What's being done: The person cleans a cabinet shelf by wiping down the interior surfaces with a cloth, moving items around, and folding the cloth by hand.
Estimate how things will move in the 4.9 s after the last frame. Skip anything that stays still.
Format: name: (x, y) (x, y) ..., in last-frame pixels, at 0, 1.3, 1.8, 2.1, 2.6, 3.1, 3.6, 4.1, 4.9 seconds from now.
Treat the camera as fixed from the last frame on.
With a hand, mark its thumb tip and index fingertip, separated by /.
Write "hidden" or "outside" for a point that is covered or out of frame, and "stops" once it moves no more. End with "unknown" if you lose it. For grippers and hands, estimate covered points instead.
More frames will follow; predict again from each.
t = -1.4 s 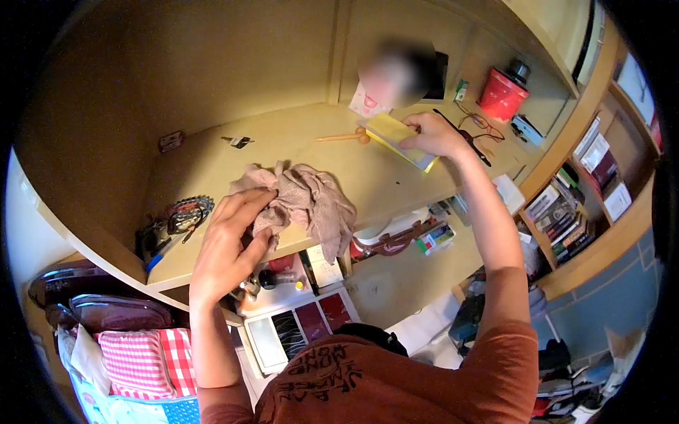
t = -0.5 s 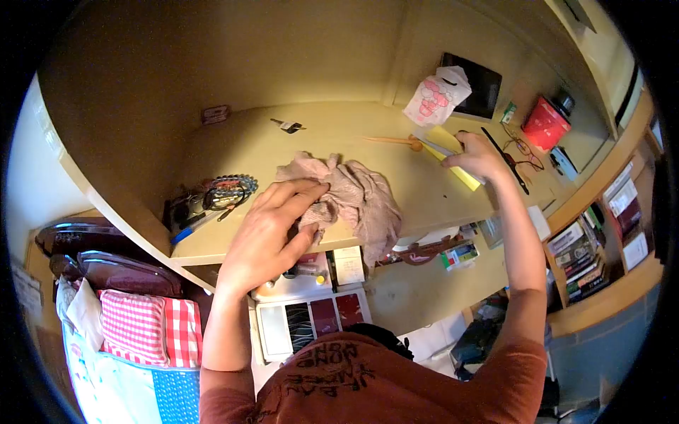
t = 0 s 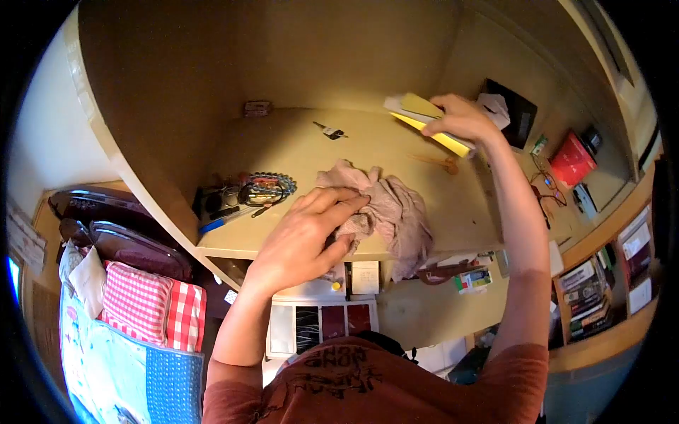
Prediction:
pinkish-beige cloth: (384, 212) (379, 203) (383, 203) (381, 203) (374, 206) (376, 213) (373, 211) (374, 210) (362, 209)
yellow paper stack: (426, 123) (365, 110) (380, 113) (377, 112) (387, 116) stops
bunch of bead bracelets: (266, 189) (266, 189) (266, 189) (266, 189) (266, 189) (272, 181) (282, 174) (283, 179) (247, 123)
right hand: (428, 136)/(429, 112) (374, 126)/(367, 100) (388, 129)/(380, 95) (391, 126)/(387, 107) (345, 119)/(330, 97) (272, 171)/(269, 163) (279, 159)/(283, 155) (273, 174)/(275, 164) (240, 116)/(238, 111)

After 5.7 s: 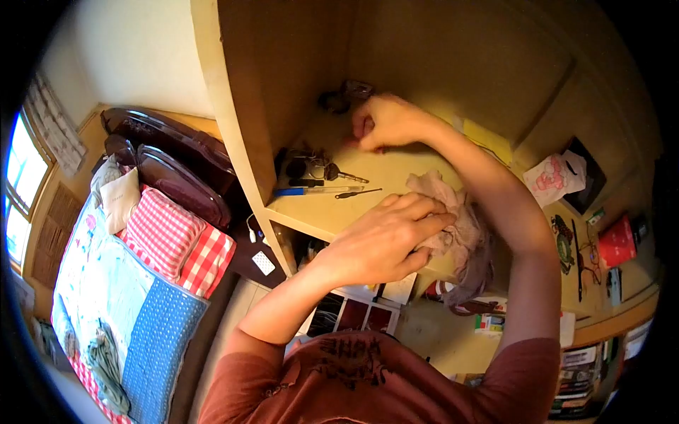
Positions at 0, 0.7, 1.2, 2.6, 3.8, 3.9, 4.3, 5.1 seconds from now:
bunch of keys: (324, 166) (324, 166) (345, 160) (357, 158) (324, 117) stops
small round black object: (296, 169) (296, 169) (296, 169) (296, 169) (317, 150) (320, 148) (320, 145) (318, 138)
black key fob: (280, 160) (280, 160) (280, 160) (280, 160) (280, 160) (280, 160) (281, 156) (332, 141)
right hand: (362, 149)/(365, 137) (348, 156)/(350, 144) (370, 161)/(373, 158) (358, 163)/(358, 142) (337, 151)/(333, 145) (339, 147)/(335, 144) (303, 140)/(292, 134) (350, 142)/(341, 139)

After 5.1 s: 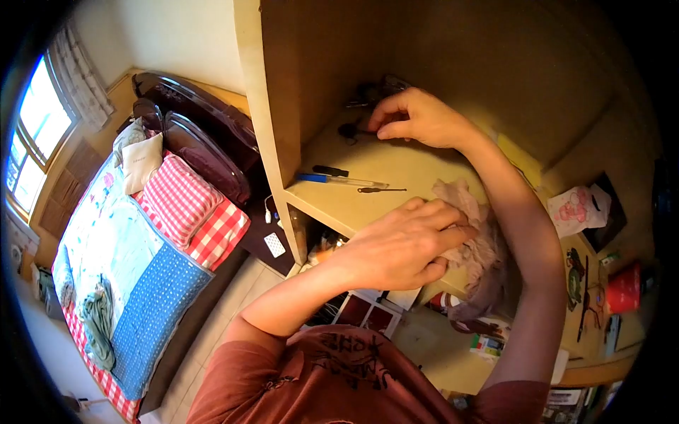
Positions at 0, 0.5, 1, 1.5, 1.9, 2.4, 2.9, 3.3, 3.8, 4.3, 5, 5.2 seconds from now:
black key fob: (363, 132) (334, 123) stops
blue-capped pen: (336, 179) (336, 179) (336, 179) (346, 174) (386, 150) (385, 150) (385, 150) (383, 152) (442, 99) (422, 99) hidden hidden
short black stick: (331, 171) (331, 171) (331, 171) (339, 169) (365, 153) (395, 136) (396, 134) (365, 131) stops
right hand: (382, 137)/(373, 132) (348, 114)/(342, 108) (340, 155)/(342, 146) (352, 178)/(346, 166) (393, 138)/(387, 128) (404, 133)/(396, 130) (405, 135)/(390, 127) (395, 162)/(379, 149) (440, 104)/(439, 96) (431, 96)/(420, 89) (396, 127)/(393, 117) (359, 126)/(350, 108)

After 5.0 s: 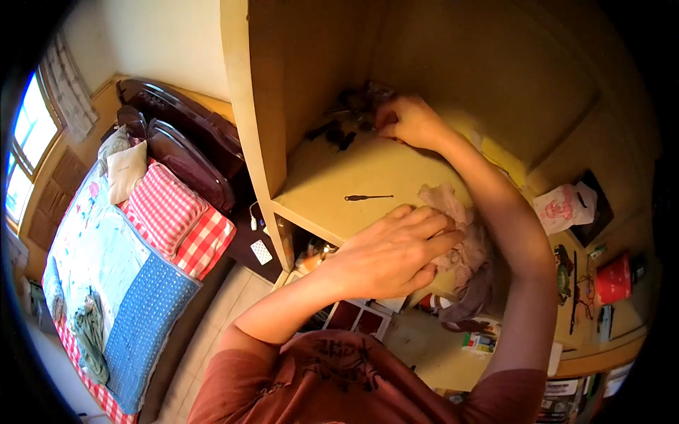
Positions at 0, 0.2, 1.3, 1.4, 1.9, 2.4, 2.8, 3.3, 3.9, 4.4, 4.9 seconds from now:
pinkish-beige cloth: (465, 249) (462, 248) (446, 250) (447, 255) (451, 255) (404, 235) (405, 212) (403, 232) (399, 215) (400, 212) (408, 209)
thin metal ear pick: (367, 197) (367, 197) (367, 197) (378, 195) (359, 241) (334, 296) (322, 307) (322, 308) (344, 300) (345, 303) hidden
left hand: (429, 269)/(458, 236) (429, 267)/(459, 236) (379, 209)/(388, 181) (366, 199)/(367, 182) (328, 231)/(329, 221) (318, 301)/(316, 291) (317, 310)/(315, 300) (313, 312)/(311, 302) (324, 307)/(320, 297) (329, 310)/(325, 300) (324, 282)/(323, 275)
right hand: (381, 133)/(378, 123) (345, 133)/(336, 116) (440, 273)/(419, 246) (442, 269)/(422, 247) (387, 182)/(385, 154) (328, 159)/(330, 153) (316, 200)/(306, 188) (314, 177)/(305, 172) (302, 194)/(294, 190) (298, 201)/(294, 202) (304, 215)/(295, 206)

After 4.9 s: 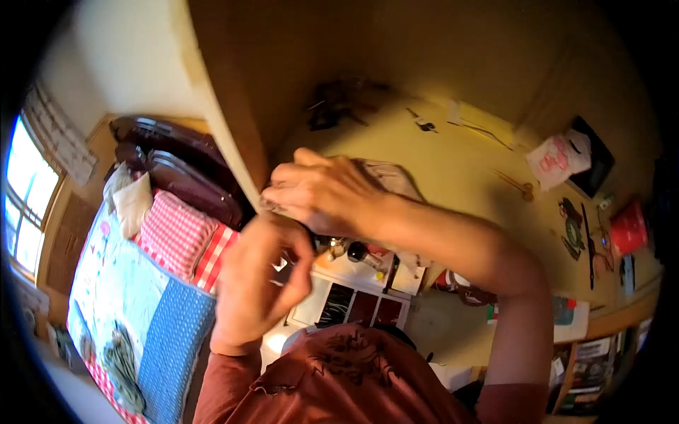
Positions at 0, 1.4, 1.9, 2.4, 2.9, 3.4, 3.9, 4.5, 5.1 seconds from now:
pinkish-beige cloth: (387, 182) (381, 226) (367, 235) (371, 238) (372, 240) (363, 243) (354, 246) (351, 244) (358, 243)
left hand: (307, 258)/(303, 251) (310, 248)/(311, 217) (309, 247)/(313, 220) (309, 245)/(313, 217) (305, 244)/(313, 217) (311, 247)/(312, 219) stops
right hand: (290, 205)/(280, 199) (288, 181)/(288, 177) (280, 185)/(274, 183) (289, 181)/(277, 179) (287, 182)/(278, 179) (280, 196)/(268, 191) (286, 202)/(275, 196) (272, 197)/(260, 198) (274, 190)/(267, 187)

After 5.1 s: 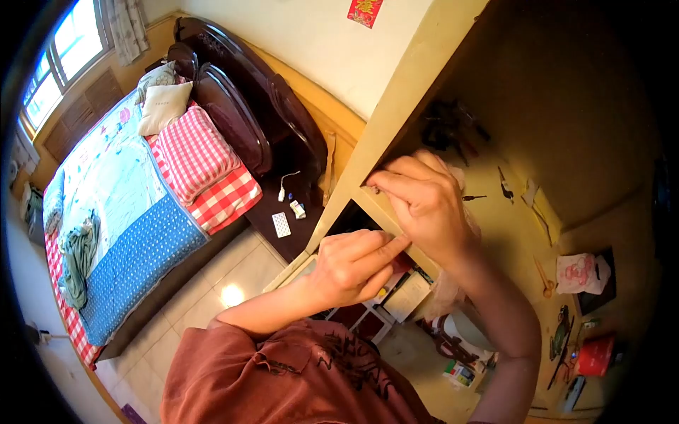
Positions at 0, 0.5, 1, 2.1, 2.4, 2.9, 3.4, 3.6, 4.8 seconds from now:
pinkish-beige cloth: (448, 286) (449, 288) (453, 282) (449, 274) (450, 272) (487, 316) (510, 293) (515, 290) (506, 270)
left hand: (384, 260)/(402, 241) (384, 265)/(402, 242) (384, 263)/(406, 236) (379, 261)/(405, 240) (383, 265)/(405, 243) (367, 273)/(395, 263) (450, 280)/(475, 271) (478, 250)/(494, 224) (498, 238)/(492, 222)
right hand: (385, 191)/(379, 183) (394, 182)/(387, 172) (399, 179)/(391, 173) (398, 180)/(392, 178) (393, 180)/(386, 181) (464, 279)/(462, 278) (514, 239)/(509, 228) (530, 174)/(528, 171) (559, 202)/(548, 190)

